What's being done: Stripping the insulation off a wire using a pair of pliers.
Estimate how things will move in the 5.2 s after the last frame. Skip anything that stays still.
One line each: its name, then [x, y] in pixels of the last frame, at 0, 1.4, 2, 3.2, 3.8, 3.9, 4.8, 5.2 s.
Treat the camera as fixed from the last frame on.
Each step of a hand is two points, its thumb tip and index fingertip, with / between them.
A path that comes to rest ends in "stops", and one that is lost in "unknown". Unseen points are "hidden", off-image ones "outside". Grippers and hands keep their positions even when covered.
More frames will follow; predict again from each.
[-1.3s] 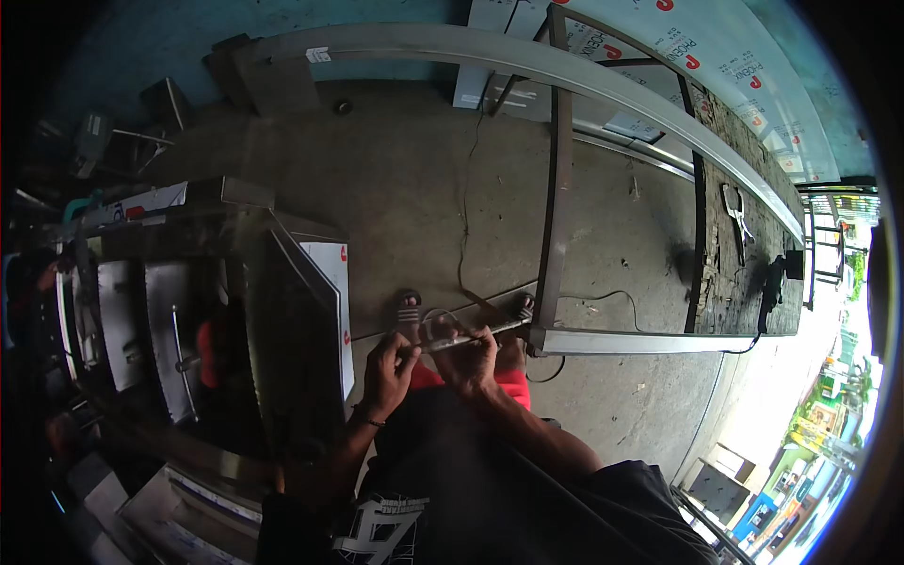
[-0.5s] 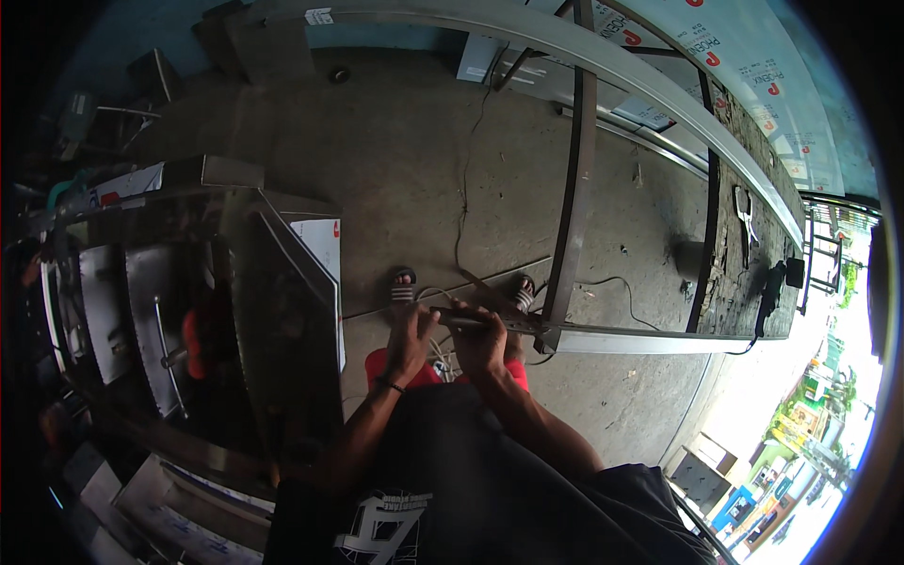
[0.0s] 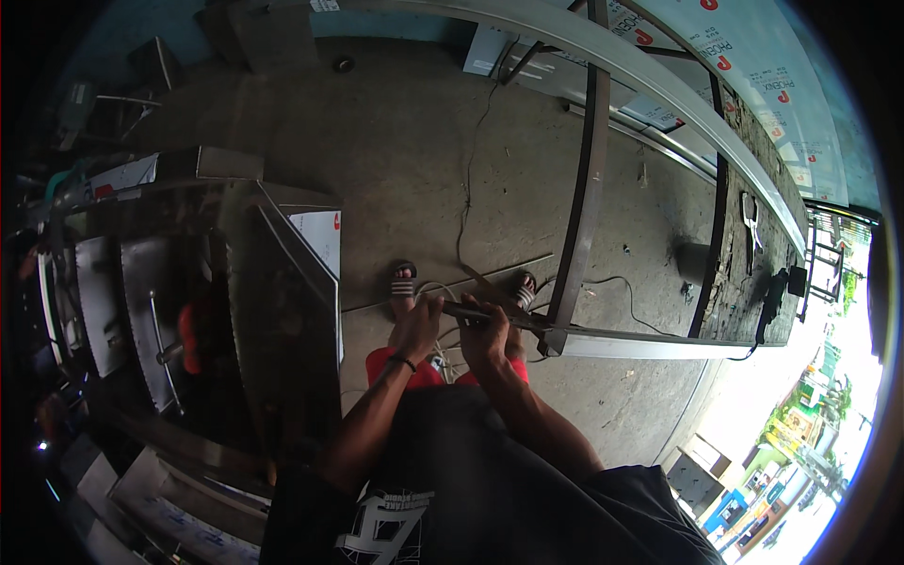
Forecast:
left hand: [438, 301]/[434, 298] [454, 315]/[452, 311] [462, 307]/[461, 305] [462, 309]/[459, 307] [460, 319]/[462, 312] [461, 321]/[461, 312] [439, 289]/[434, 285] [428, 296]/[425, 293]
right hand: [475, 306]/[471, 305] [506, 304]/[474, 298] [507, 300]/[488, 295] [518, 299]/[494, 293] [509, 305]/[493, 301] [507, 306]/[493, 302] [494, 302]/[483, 293] [502, 299]/[475, 292]

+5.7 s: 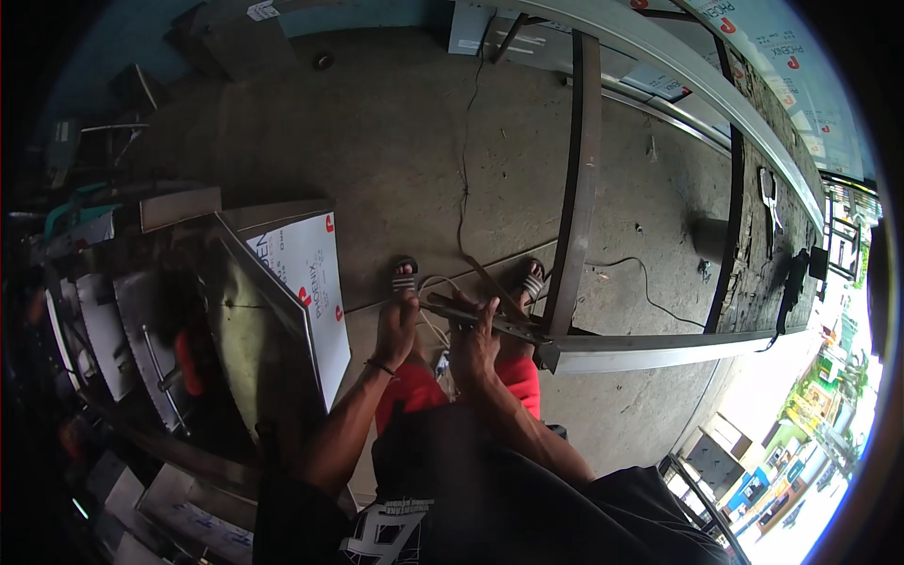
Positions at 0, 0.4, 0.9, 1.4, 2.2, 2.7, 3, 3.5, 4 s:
right hand: [475, 303]/[464, 295] [486, 306]/[466, 298] [461, 310]/[474, 294] [494, 300]/[477, 292] [499, 303]/[464, 295] [496, 305]/[466, 296] [493, 304]/[465, 295] [490, 302]/[481, 292] [503, 303]/[477, 295]

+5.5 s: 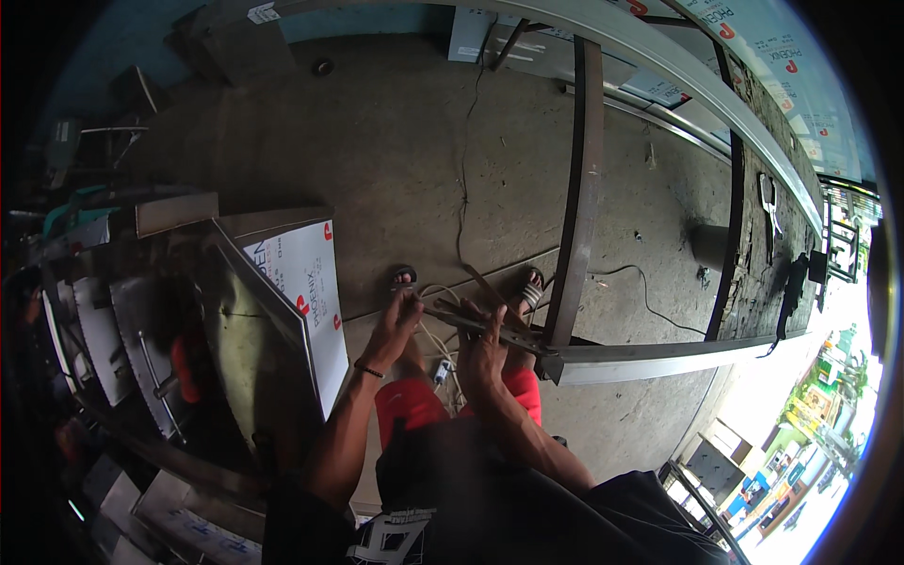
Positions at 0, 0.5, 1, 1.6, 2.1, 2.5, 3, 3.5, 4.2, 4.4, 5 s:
left hand: [416, 300]/[422, 313] [421, 305]/[425, 307] [422, 298]/[419, 297] [428, 296]/[418, 284] [432, 297]/[423, 294] [422, 297]/[420, 296] [424, 297]/[422, 301] [427, 298]/[424, 302] [417, 301]/[420, 298] [424, 304]/[424, 302] [416, 304]/[413, 302]
right hand: [503, 310]/[482, 303] [490, 313]/[493, 301] [503, 313]/[486, 304] [490, 312]/[473, 302] [480, 312]/[487, 300] [492, 310]/[477, 299] [473, 318]/[486, 304] [502, 313]/[478, 306] [493, 312]/[484, 302] [504, 312]/[489, 304] [510, 316]/[484, 308]

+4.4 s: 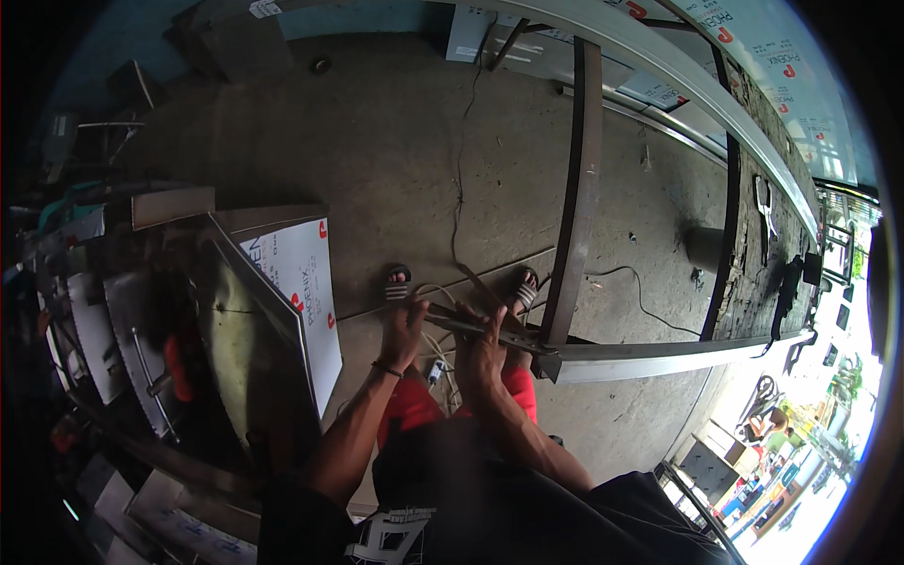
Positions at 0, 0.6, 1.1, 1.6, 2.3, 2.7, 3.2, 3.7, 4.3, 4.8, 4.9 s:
dark metal locking pliers: [500, 336] [501, 337] [502, 337] [498, 338] [497, 317] [601, 316] [682, 359] [695, 395] [709, 396] [717, 425] [712, 408]
left hand: [420, 303]/[420, 300] [412, 302]/[409, 300] [421, 312]/[416, 304] [411, 308]/[412, 308] [409, 366]/[380, 350] [506, 375]/[471, 335] [515, 359]/[510, 401] [540, 364]/[531, 401] [572, 415]/[542, 407] [581, 387]/[549, 414] [561, 352]/[546, 395]
right hand: [501, 311]/[485, 303] [507, 315]/[481, 307] [490, 315]/[475, 304] [496, 314]/[463, 310] [499, 295]/[470, 326] [640, 311]/[571, 337] [715, 346]/[657, 363] [733, 395]/[678, 400] [738, 400]/[693, 404] [752, 415]/[708, 419] [754, 409]/[712, 412]

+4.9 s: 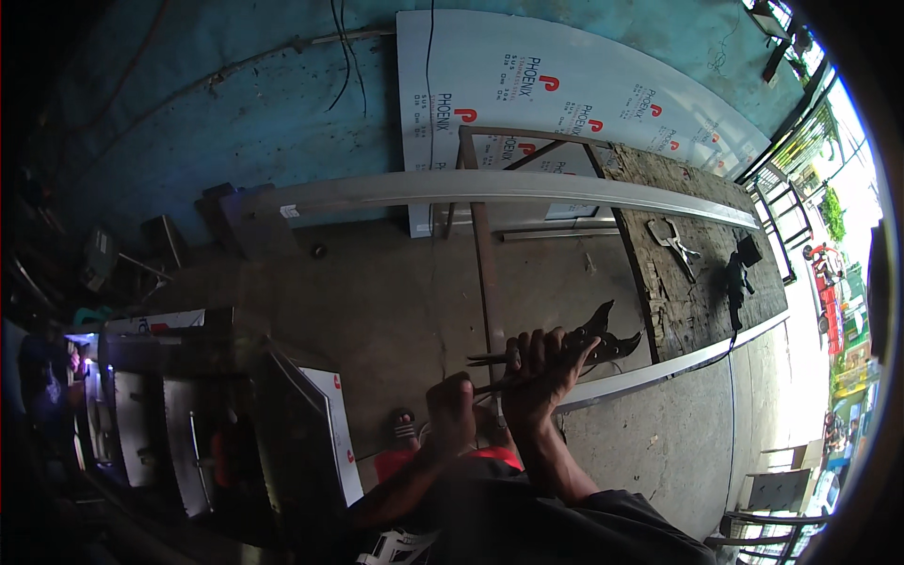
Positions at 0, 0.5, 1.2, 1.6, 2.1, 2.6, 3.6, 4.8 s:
dark metal locking pliers: [571, 359] [580, 363] [573, 358] [569, 355] [577, 363] [577, 371] [544, 304] [544, 325]
left hand: [458, 359]/[465, 392] [467, 355]/[468, 389] [475, 368]/[466, 389] [453, 357]/[465, 392] [456, 354]/[465, 389] [465, 348]/[469, 385] [411, 343]/[428, 372] [415, 340]/[430, 354]
right hand: [600, 341]/[555, 353] [604, 348]/[556, 354] [601, 340]/[557, 354] [593, 340]/[551, 357] [597, 346]/[553, 355] [596, 355]/[551, 357] [537, 333]/[521, 320] [538, 331]/[523, 345]

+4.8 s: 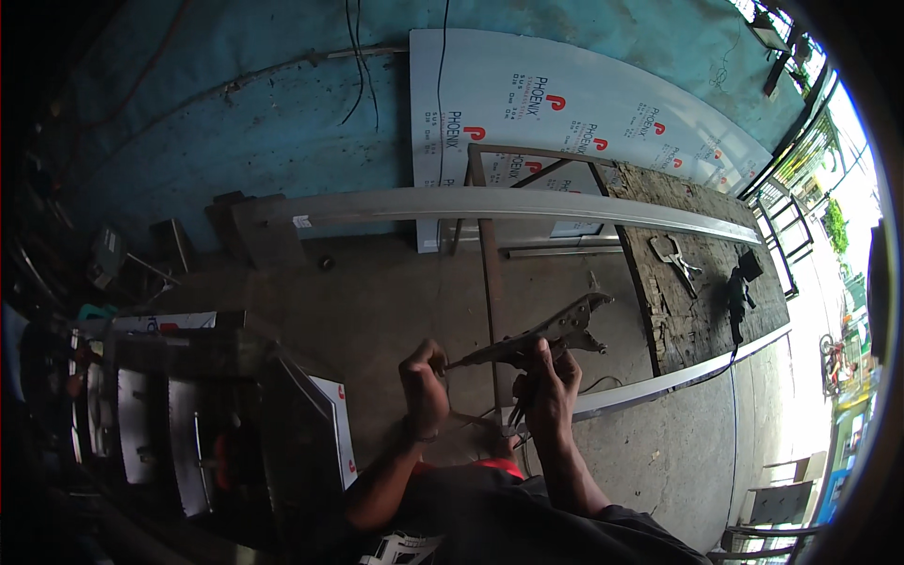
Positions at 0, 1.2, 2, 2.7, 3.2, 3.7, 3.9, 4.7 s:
dark metal locking pliers: [548, 335] [546, 345] [534, 340] [535, 338] [537, 340] [528, 346] [521, 348] [530, 352]
left hand: [425, 346]/[438, 362] [441, 352]/[440, 384] [421, 342]/[427, 387] [430, 346]/[434, 394] [425, 348]/[439, 390] [411, 351]/[430, 388] stops
right hand: [543, 341]/[528, 353] [538, 351]/[523, 357] [531, 345]/[515, 356] [529, 345]/[523, 362] [529, 346]/[521, 365] [520, 355]/[508, 366] [513, 358]/[503, 371] [524, 357]/[519, 378]

